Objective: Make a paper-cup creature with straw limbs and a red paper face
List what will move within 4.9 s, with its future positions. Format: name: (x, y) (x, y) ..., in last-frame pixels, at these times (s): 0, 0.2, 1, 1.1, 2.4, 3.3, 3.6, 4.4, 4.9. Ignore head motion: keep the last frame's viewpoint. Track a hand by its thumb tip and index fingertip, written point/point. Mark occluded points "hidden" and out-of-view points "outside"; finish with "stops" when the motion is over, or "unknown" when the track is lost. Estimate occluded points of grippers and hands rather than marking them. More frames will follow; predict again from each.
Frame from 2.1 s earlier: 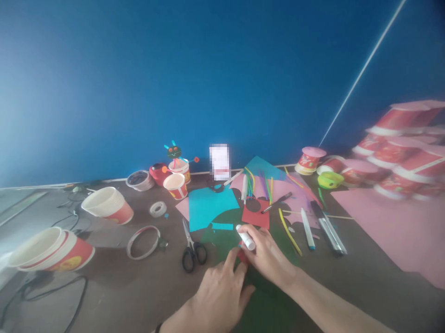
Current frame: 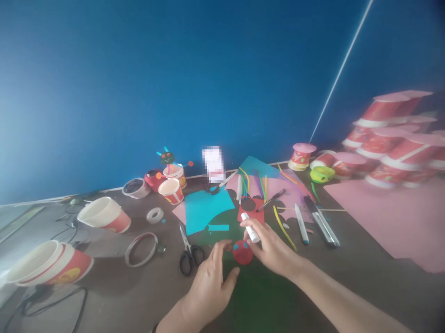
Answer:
white glue stick: (250, 228) (247, 230) (245, 230) (244, 230) (257, 217) (258, 216) (256, 221) (256, 223) (254, 226)
left hand: (233, 267)/(233, 245) (231, 267)/(233, 244) (235, 267)/(236, 242) (234, 267)/(237, 242) (241, 244)/(246, 242) (239, 239)/(245, 241) (236, 236)/(241, 237) (243, 240)/(245, 238) (242, 240)/(244, 245)
right hand: (253, 240)/(242, 228) (255, 246)/(239, 231) (254, 246)/(238, 230) (254, 246)/(237, 231) (257, 229)/(250, 215) (258, 228)/(252, 213) (252, 236)/(249, 218) (251, 236)/(250, 219) (249, 239)/(247, 221)

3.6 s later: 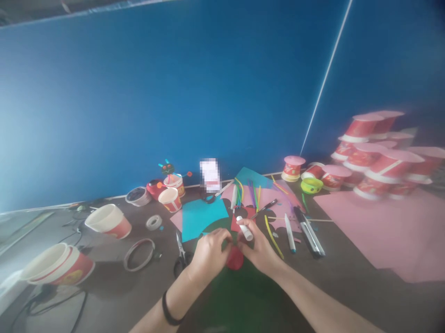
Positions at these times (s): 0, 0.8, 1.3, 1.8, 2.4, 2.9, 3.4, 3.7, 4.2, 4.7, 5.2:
white glue stick: (245, 229) (244, 231) (243, 233) (244, 233) (243, 234) (238, 233) (236, 227) (249, 231) (239, 244) stops
small blue paper circle: hidden (234, 243) (233, 248) (234, 247) (232, 248) (230, 247) (225, 242) (222, 239) (225, 245) stops
right hand: (241, 243)/(238, 226) (239, 243)/(239, 227) (239, 246)/(237, 229) (238, 245)/(237, 228) (237, 244)/(237, 228) (235, 243)/(231, 227) (230, 238)/(228, 222) (247, 239)/(241, 224) (239, 248)/(232, 240) (238, 245)/(232, 237) (238, 244)/(231, 238)

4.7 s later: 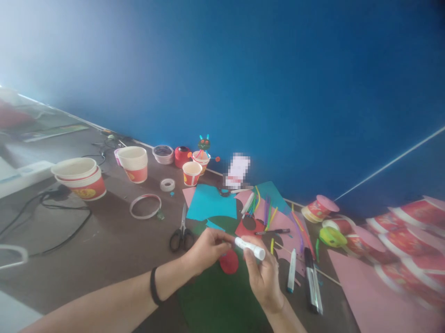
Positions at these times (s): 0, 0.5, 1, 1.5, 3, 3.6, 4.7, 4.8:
white glue stick: (250, 248) (249, 247) (251, 244) (251, 243) (251, 243) (250, 245) (256, 240) (255, 245)
small blue paper circle: (234, 241) (233, 241) (235, 241) (234, 241) (235, 240) (234, 242) (234, 238) (231, 227)
left hand: (230, 247)/(237, 245) (228, 246)/(237, 243) (226, 247)/(236, 246) (225, 246)/(235, 247) (226, 245)/(235, 245) (228, 243)/(235, 245) (225, 241)/(231, 240) (224, 232)/(229, 229)
right hand: (247, 251)/(242, 240) (246, 250)/(241, 240) (249, 248)/(244, 239) (250, 245)/(244, 239) (249, 246)/(244, 239) (249, 247)/(244, 239) (255, 242)/(251, 234) (252, 249)/(250, 236)

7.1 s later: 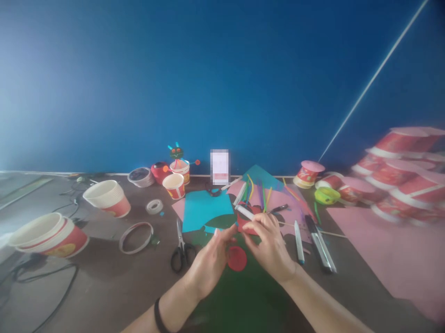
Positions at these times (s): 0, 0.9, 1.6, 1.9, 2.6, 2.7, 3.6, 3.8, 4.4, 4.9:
white glue stick: (247, 214) (231, 229) stops
small blue paper circle: hidden (244, 234) (239, 248) stops
left hand: (218, 228)/(237, 226) (226, 234)/(246, 233) (226, 232)/(233, 224) (225, 247)/(233, 251) (250, 314)/(241, 266) (251, 315)/(242, 267) (250, 317)/(247, 265) (250, 315)/(247, 264) (248, 314)/(246, 263) (248, 309)/(246, 260)
right hand: (248, 231)/(244, 232) (252, 231)/(248, 235) (243, 250)/(244, 252) (244, 250)/(244, 253) (242, 249)/(242, 253) (242, 249)/(243, 253) (243, 249)/(243, 253) stops

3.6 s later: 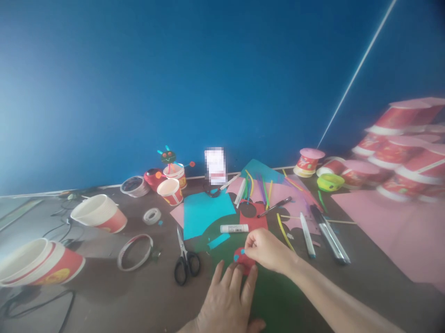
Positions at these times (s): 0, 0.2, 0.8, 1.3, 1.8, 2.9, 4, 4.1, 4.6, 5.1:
small blue paper circle: (243, 252) (243, 251) (243, 251) (244, 251) (243, 251) (245, 252) (250, 258) stops
left hand: (265, 325)/(256, 268) (265, 323)/(256, 267) (262, 321)/(254, 266) (262, 316)/(254, 263) (262, 316)/(255, 262) (251, 290)/(248, 259) (257, 313)/(256, 283) outside/(262, 289) (238, 312)/(239, 290) outside/(256, 296)
right hand: (250, 251)/(250, 255) (251, 252)/(250, 255) (251, 251)/(249, 256) (253, 252)/(250, 255) (253, 252)/(250, 255) (256, 250)/(247, 252) (259, 237)/(249, 241) (258, 237)/(246, 239) (260, 238)/(249, 233) (258, 246)/(245, 244)

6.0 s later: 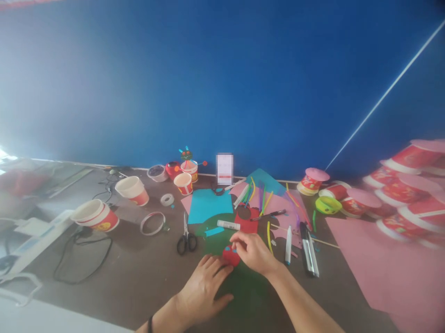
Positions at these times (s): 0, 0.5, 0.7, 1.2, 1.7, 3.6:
black-capped marker: (306, 248) (306, 248) (306, 248) (306, 248) (305, 244) (255, 319)
left hand: (229, 297)/(235, 269) (223, 288)/(229, 275) (218, 276)/(222, 282) (216, 273)/(214, 284) (216, 276)/(212, 290) (223, 304)/(220, 311)
right hand: (240, 244)/(232, 243) (255, 232)/(250, 233) (294, 236)/(289, 231) (333, 230)/(330, 226) (305, 250)/(309, 243) (233, 296)/(232, 309)

